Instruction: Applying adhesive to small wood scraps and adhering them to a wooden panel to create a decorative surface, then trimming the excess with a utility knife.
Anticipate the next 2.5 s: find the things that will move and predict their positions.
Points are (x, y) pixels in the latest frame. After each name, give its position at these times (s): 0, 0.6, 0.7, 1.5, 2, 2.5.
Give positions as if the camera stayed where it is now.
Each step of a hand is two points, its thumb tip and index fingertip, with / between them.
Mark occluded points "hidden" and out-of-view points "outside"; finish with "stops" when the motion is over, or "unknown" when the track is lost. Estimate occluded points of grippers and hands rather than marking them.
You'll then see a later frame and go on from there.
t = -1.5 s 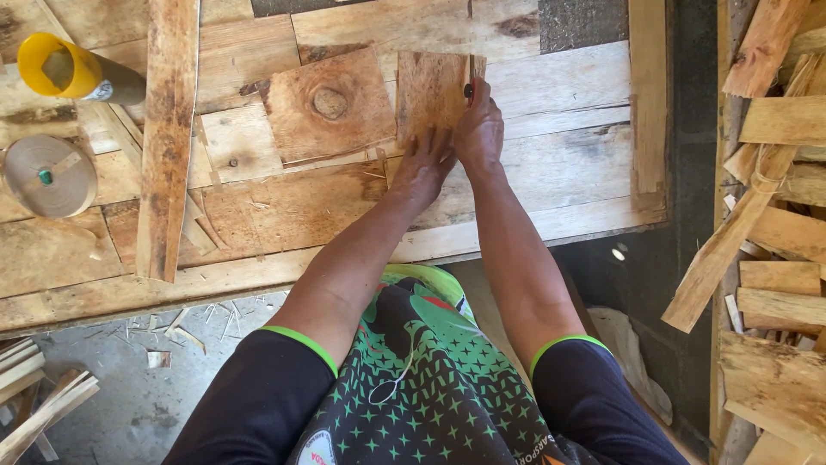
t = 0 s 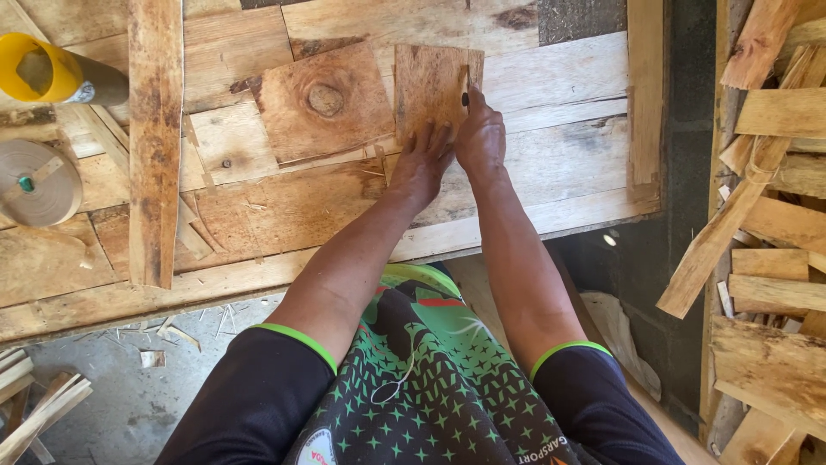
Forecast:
utility knife: (466, 96) (466, 114) (466, 118) (468, 143) (466, 162) (475, 196)
right hand: (466, 122)/(474, 88) (469, 139)/(473, 110) (469, 141)/(473, 111) (473, 163)/(474, 138) (471, 180)/(472, 154) (488, 208)/(485, 200)

